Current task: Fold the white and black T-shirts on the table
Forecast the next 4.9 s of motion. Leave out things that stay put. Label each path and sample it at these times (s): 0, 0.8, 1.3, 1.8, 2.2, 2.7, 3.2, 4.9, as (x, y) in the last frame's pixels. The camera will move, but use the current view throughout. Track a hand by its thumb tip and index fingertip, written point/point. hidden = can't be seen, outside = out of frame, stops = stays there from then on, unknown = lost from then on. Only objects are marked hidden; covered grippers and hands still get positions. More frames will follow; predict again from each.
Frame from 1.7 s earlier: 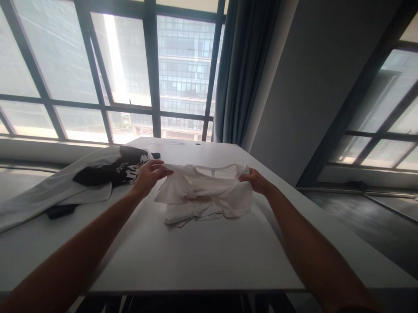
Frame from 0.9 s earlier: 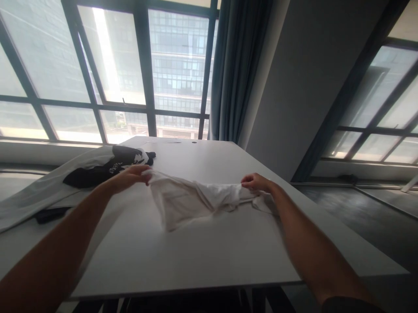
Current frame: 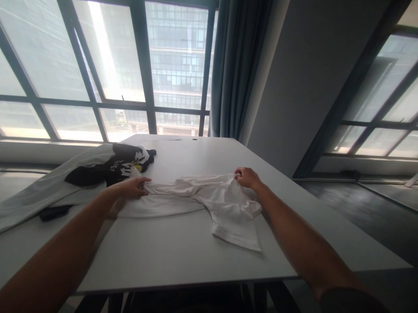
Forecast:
white T-shirt: (196, 198) (194, 195) (197, 185) (194, 171) (194, 169) (193, 172) (200, 174) (200, 182)
left hand: (148, 193)/(150, 181) (157, 193)/(159, 183) (167, 181)/(166, 169) (171, 166)/(167, 161) (168, 173)/(165, 167) (147, 183)/(148, 185) (152, 179)/(152, 172) (137, 197)/(135, 201)
right hand: (236, 178)/(234, 176) (221, 188)/(221, 179) (224, 181)/(223, 169) (225, 167)/(223, 158) (224, 172)/(224, 172) (233, 187)/(235, 188) (250, 174)/(249, 180) (258, 200)/(258, 195)

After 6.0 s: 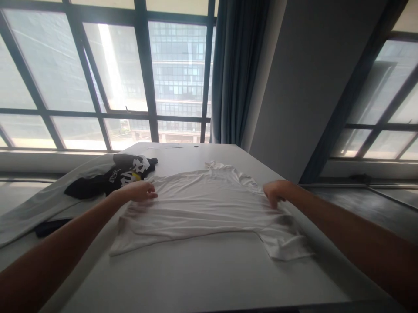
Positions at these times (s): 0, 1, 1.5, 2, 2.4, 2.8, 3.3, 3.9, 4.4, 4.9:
white T-shirt: (206, 202) (200, 200) (198, 192) (201, 186) stops
left hand: (157, 197)/(152, 196) (170, 177)/(166, 177) (174, 171)/(169, 167) (170, 180)/(169, 174) (155, 202)/(155, 191) (142, 218)/(141, 212) (140, 209)/(136, 207) (144, 191)/(142, 191) (143, 192)/(139, 191) (144, 197)/(143, 189)
right hand: (255, 201)/(256, 193) (225, 175)/(228, 169) (219, 166)/(223, 162) (231, 179)/(232, 176) (256, 189)/(255, 186) (263, 216)/(262, 212) (267, 220)/(265, 214) (254, 181)/(254, 188) (252, 183)/(253, 187) (254, 190)/(260, 186)

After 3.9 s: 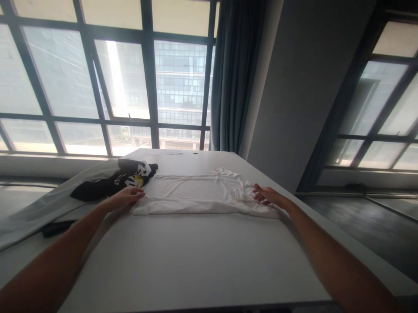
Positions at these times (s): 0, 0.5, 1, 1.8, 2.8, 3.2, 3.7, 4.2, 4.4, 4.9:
left hand: (146, 194)/(144, 194) (146, 195)/(141, 193) (146, 200)/(144, 193) (143, 205)/(145, 199) (148, 199)/(143, 199) (154, 203)/(147, 202) (150, 197)/(147, 197) (148, 195)/(144, 195) (146, 192)/(145, 192) (143, 210)/(144, 201)
right hand: (251, 187)/(251, 193) (249, 188)/(250, 192) (251, 195)/(256, 192) (267, 207)/(266, 202) (247, 196)/(247, 192) (246, 195)/(244, 191) (249, 186)/(249, 187) (239, 191)/(240, 182) (239, 196)/(239, 187) (264, 201)/(267, 199)

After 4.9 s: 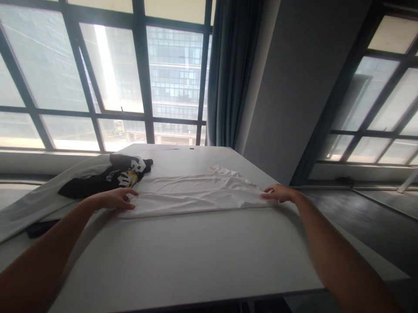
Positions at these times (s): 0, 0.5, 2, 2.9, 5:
white T-shirt: (195, 194) (196, 195) (199, 203) (202, 202) (196, 201)
left hand: (137, 207)/(138, 198) (131, 211)/(135, 203) (164, 206)/(165, 196) (165, 206)/(165, 196) (136, 199)/(137, 198)
right hand: (260, 196)/(263, 193) (266, 204)/(265, 197) (244, 182)/(243, 181) (244, 186)/(244, 182) (248, 195)/(249, 192)

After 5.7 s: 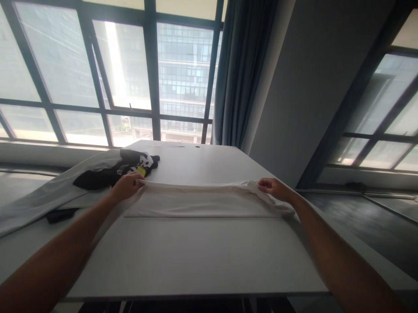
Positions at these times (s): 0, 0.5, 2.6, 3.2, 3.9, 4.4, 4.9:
white T-shirt: (204, 198) (201, 202) (192, 200) (200, 189) (203, 190) stops
left hand: (144, 183)/(143, 183) (142, 200)/(139, 198) (168, 218)/(170, 209) (179, 224)/(189, 215) (187, 217)/(188, 219) (191, 199)/(187, 203) (197, 197)/(195, 188)
right hand: (255, 188)/(258, 189) (259, 200)/(263, 205) unknown

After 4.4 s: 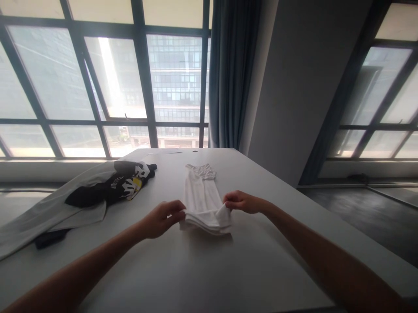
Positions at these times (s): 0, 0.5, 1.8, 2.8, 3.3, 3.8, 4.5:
white T-shirt: (204, 198) (204, 195) (205, 197) (205, 205) stops
left hand: (186, 210)/(184, 215) (195, 206)/(193, 195) (189, 211)/(192, 201) (193, 174)/(187, 176) (185, 171)/(186, 175) unknown
right hand: (222, 204)/(225, 208) (219, 198)/(218, 191) (226, 213)/(222, 202) (211, 177)/(215, 173) (211, 178)/(212, 172) (210, 175)/(209, 169) (210, 175)/(208, 173)

